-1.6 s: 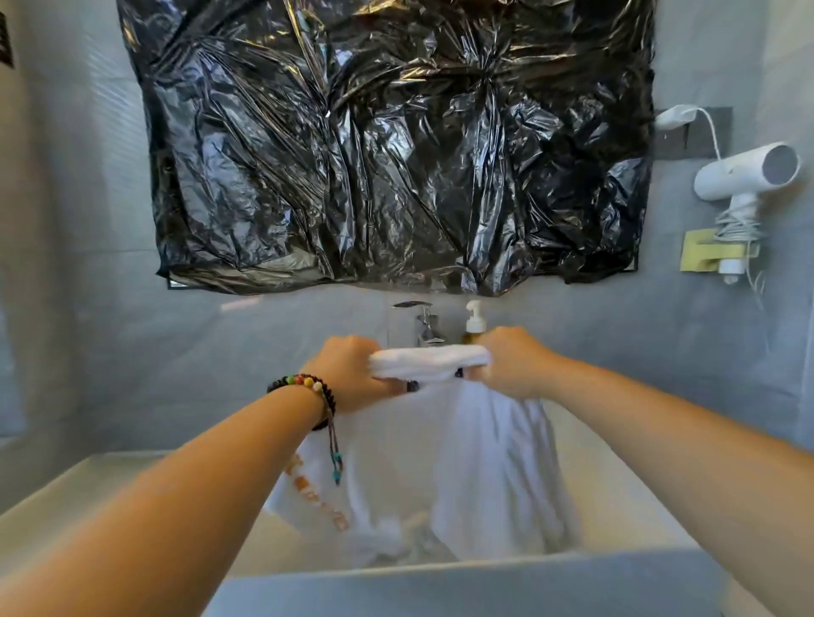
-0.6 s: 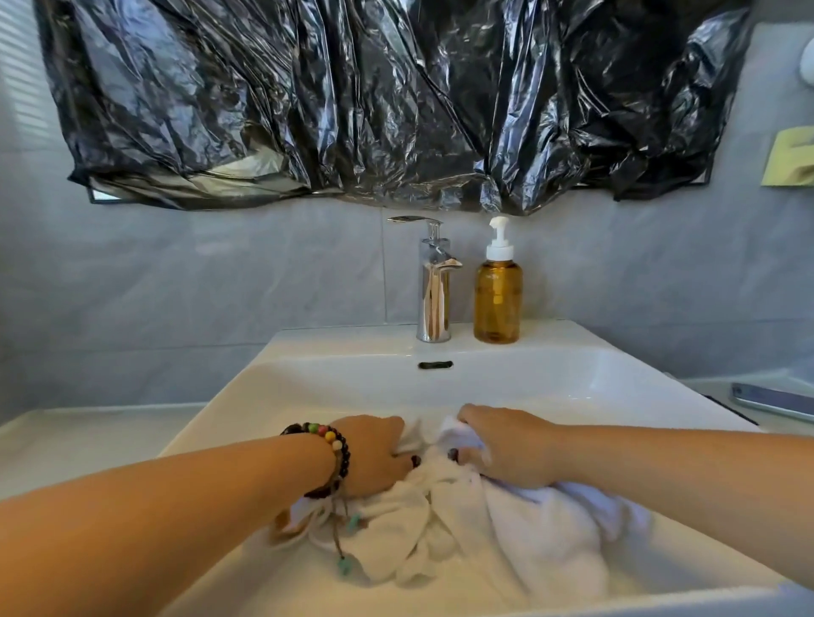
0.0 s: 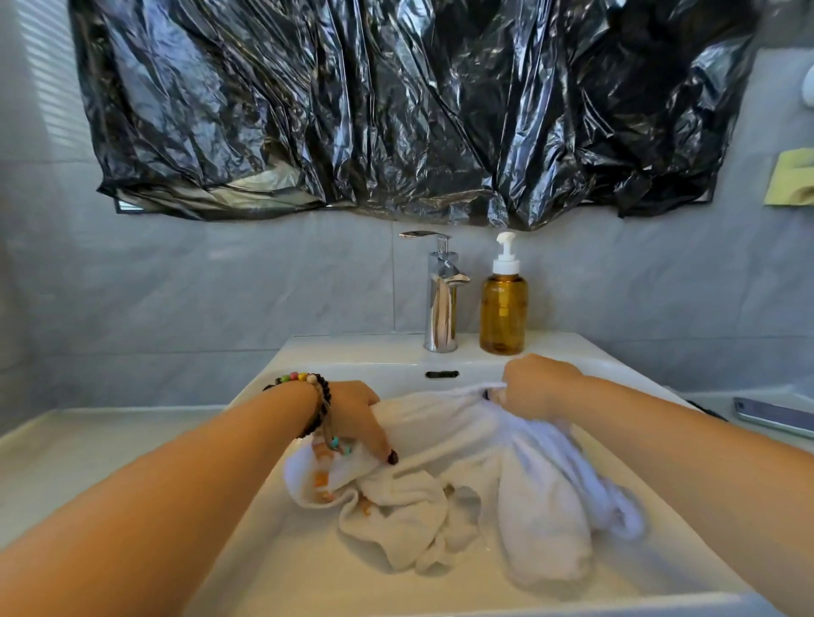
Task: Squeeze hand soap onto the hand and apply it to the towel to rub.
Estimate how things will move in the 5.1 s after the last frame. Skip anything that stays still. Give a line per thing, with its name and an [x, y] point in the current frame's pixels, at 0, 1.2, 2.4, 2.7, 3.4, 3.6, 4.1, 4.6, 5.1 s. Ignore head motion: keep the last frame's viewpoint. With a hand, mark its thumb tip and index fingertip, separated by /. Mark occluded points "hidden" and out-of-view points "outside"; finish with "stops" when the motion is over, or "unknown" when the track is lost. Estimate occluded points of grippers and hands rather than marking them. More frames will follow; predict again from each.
white towel with orange hotel lettering: [464, 471] [442, 491] [447, 456] [452, 436] [454, 455] [463, 455] [465, 448] [459, 441] [445, 468]
left hand: [398, 456]/[385, 440] [368, 464]/[334, 448] [393, 344]/[406, 355] [405, 315]/[398, 316] [409, 335]/[404, 357] [433, 342]/[430, 378] [407, 315]/[398, 347] [428, 315]/[408, 342] [343, 337]/[337, 345]
right hand: [489, 394]/[513, 403] [449, 435]/[456, 440] [444, 376]/[455, 403] [437, 287]/[417, 333] [443, 336]/[461, 354] [459, 307]/[476, 350] [451, 325]/[448, 314] [415, 320]/[432, 313] [416, 444]/[412, 429]

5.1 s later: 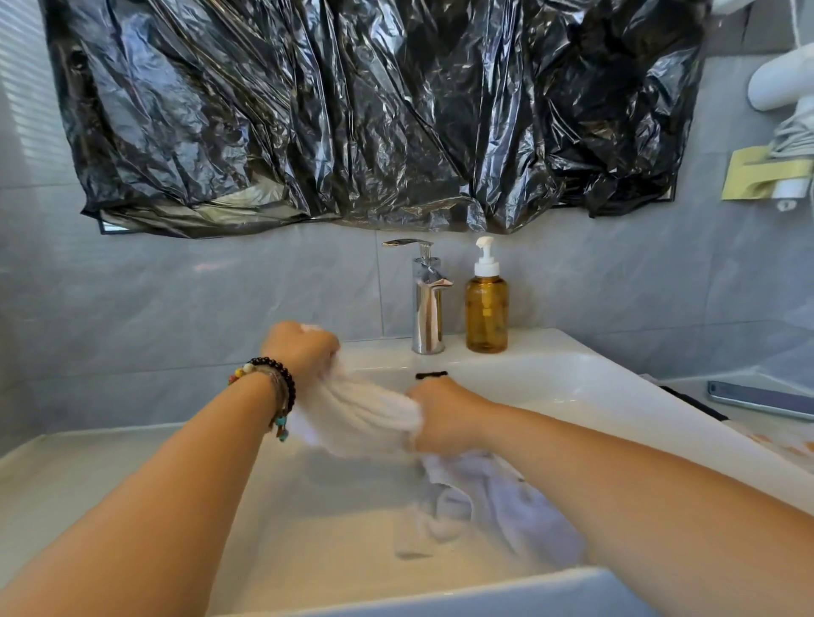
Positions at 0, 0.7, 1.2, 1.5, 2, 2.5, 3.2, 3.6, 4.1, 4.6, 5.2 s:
white towel with orange hotel lettering: [439, 464] [422, 480] [451, 427] [454, 440] [436, 413] [424, 425] [432, 432] [417, 440] [424, 434] [421, 433] [408, 424]
left hand: [334, 345]/[329, 353] [388, 401]/[374, 402] [404, 385]/[403, 377] [404, 365]/[407, 371] [394, 363]/[401, 374] [356, 308]/[368, 330] [402, 344]/[418, 345] [388, 338]/[401, 335] [396, 317]/[403, 333] [390, 315]/[394, 328] [362, 318]/[363, 326]
right hand: [410, 444]/[405, 429] [421, 459]/[426, 434] [432, 355]/[451, 362] [427, 422]/[440, 390] [416, 333]/[440, 351] [432, 378]/[443, 380] [441, 319]/[440, 336] [417, 371]/[413, 366] [434, 336]/[445, 350] [412, 332]/[417, 358] [389, 375]/[409, 378]

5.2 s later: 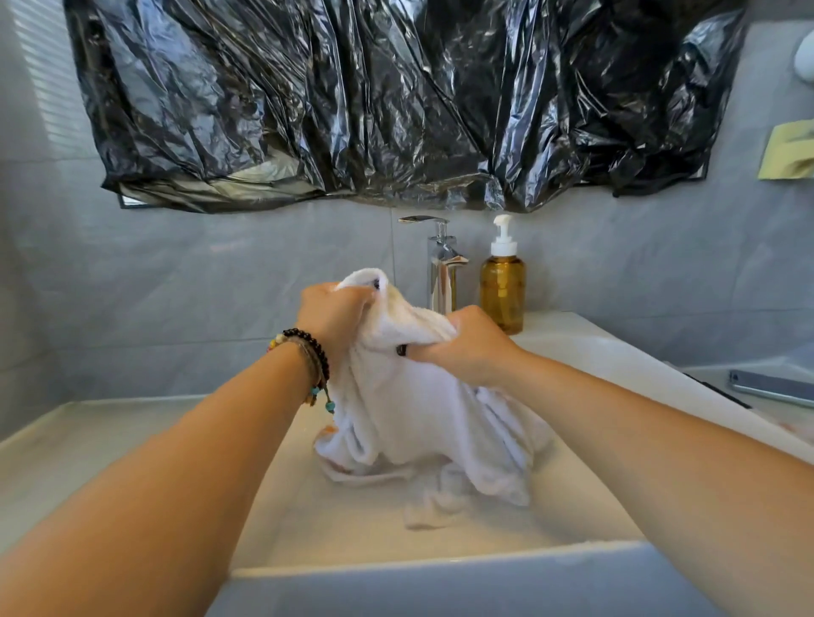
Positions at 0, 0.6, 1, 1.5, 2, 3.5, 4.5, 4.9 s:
white towel with orange hotel lettering: [420, 401] [435, 396] [433, 395] [433, 388] [419, 390] [420, 370] [419, 404] [398, 390]
left hand: [376, 294]/[377, 302] [426, 352]/[427, 341] [405, 312]/[393, 335] [398, 324]/[398, 333] [362, 300]/[361, 308] [387, 277]/[380, 299] [449, 385]/[450, 365] [362, 318]/[374, 309]
right hand: [402, 351]/[422, 355] [447, 336]/[444, 325] [433, 373]/[440, 365] [430, 376]/[429, 362] [458, 374]/[456, 364] [437, 325]/[472, 322] [435, 322]/[449, 317] [444, 404]/[443, 381]

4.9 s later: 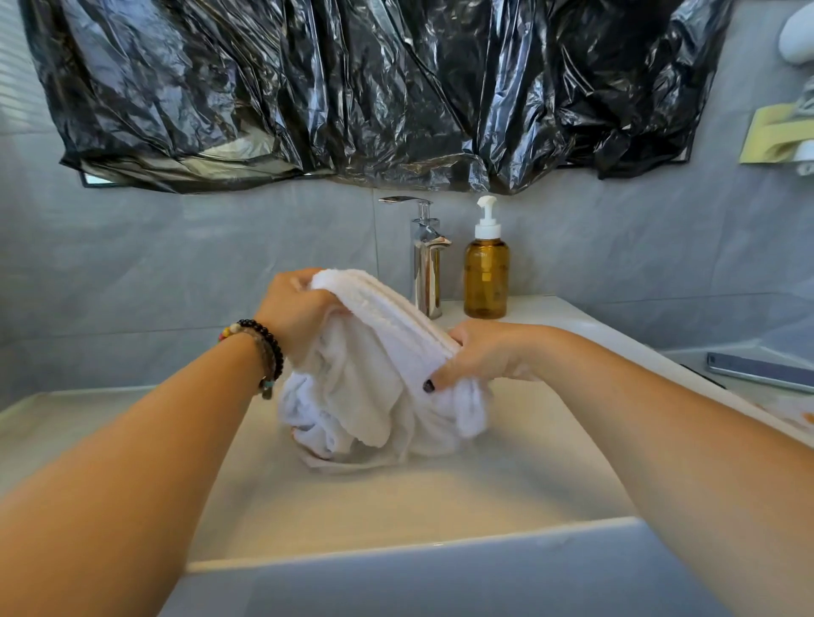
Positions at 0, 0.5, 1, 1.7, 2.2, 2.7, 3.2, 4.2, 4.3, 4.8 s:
white towel with orange hotel lettering: [379, 375] [423, 353] [387, 381] [386, 381] [405, 383] [396, 395] [405, 341] [435, 449] [424, 454] [434, 332]
left hand: [342, 302]/[354, 292] [444, 377]/[447, 332] [401, 297]/[399, 307] [373, 285]/[380, 297] [408, 344]/[390, 331] [386, 308]/[377, 348] [437, 205]/[408, 176] [377, 469]/[342, 455] [366, 475]/[350, 431] [352, 201]/[305, 188]
right hand: [426, 389]/[426, 365] [432, 289]/[439, 297] [416, 299]/[411, 317] [412, 298]/[407, 335] [476, 318]/[481, 331] [459, 379]/[497, 361] [445, 258]/[441, 288] [463, 372]/[487, 357] [461, 471]/[468, 400] [462, 252]/[495, 229]

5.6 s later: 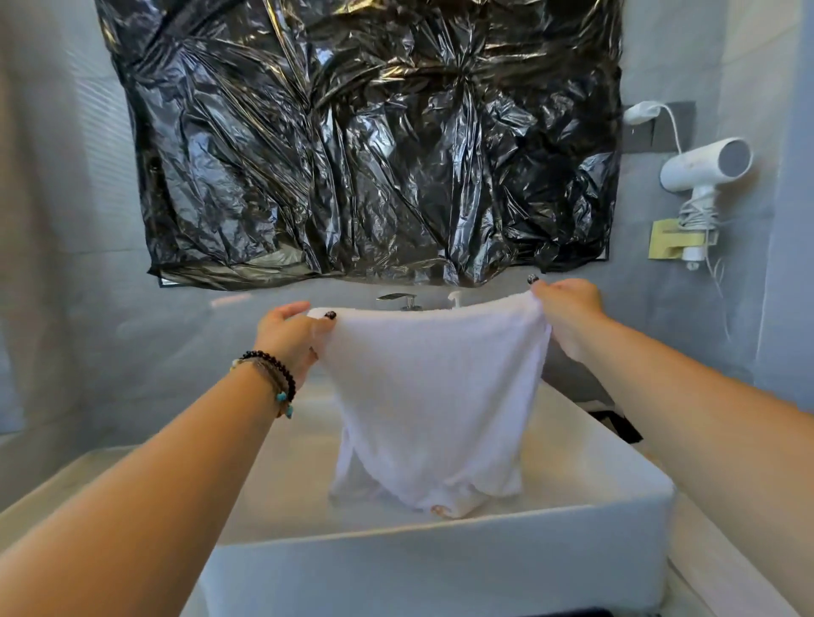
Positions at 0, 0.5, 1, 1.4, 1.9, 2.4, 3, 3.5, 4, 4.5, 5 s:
white towel with orange hotel lettering: [430, 401] [427, 398] [423, 402] [415, 444] [416, 491] [380, 477] [398, 434] [402, 448] [414, 482] [447, 481] [412, 481]
left hand: [334, 323]/[315, 307] [316, 310]/[290, 331] [307, 313]/[284, 299] [314, 381]/[300, 399] [375, 498]/[383, 447] [381, 453]/[360, 459] [413, 383]/[421, 392] [424, 422]/[427, 428] [439, 469]/[452, 474] [465, 484]/[456, 467] [443, 465]/[436, 451]
right hand: [534, 287]/[535, 305] [498, 264]/[508, 233] [510, 290]/[509, 292] [520, 376]/[532, 377] [433, 504]/[416, 446] [386, 495]/[388, 465] [404, 448]/[390, 432] [415, 412]/[405, 351] [461, 443]/[424, 419] [478, 457]/[472, 446] [461, 443]/[415, 389]

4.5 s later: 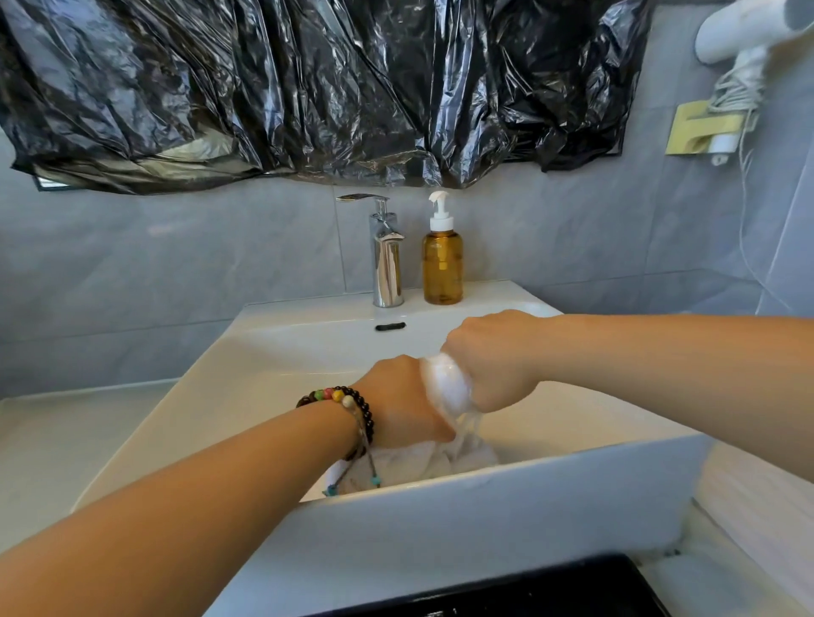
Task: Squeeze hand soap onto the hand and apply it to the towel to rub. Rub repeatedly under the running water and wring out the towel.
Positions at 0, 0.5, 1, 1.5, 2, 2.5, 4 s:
white towel with orange hotel lettering: [432, 420] [388, 424] [413, 439] [407, 431] [332, 359] [326, 336] [402, 346]
left hand: [454, 423]/[442, 403] [427, 404]/[418, 386] [437, 404]/[426, 399] [426, 385]/[418, 379] [338, 302]/[327, 314] [327, 286]/[324, 266] [439, 385]/[429, 367]
right hand: [469, 391]/[461, 377] [448, 375]/[390, 310] [437, 379]/[423, 364] [450, 388]/[445, 378] [312, 405]/[321, 300] [307, 362]/[306, 353] [350, 318]/[367, 315]

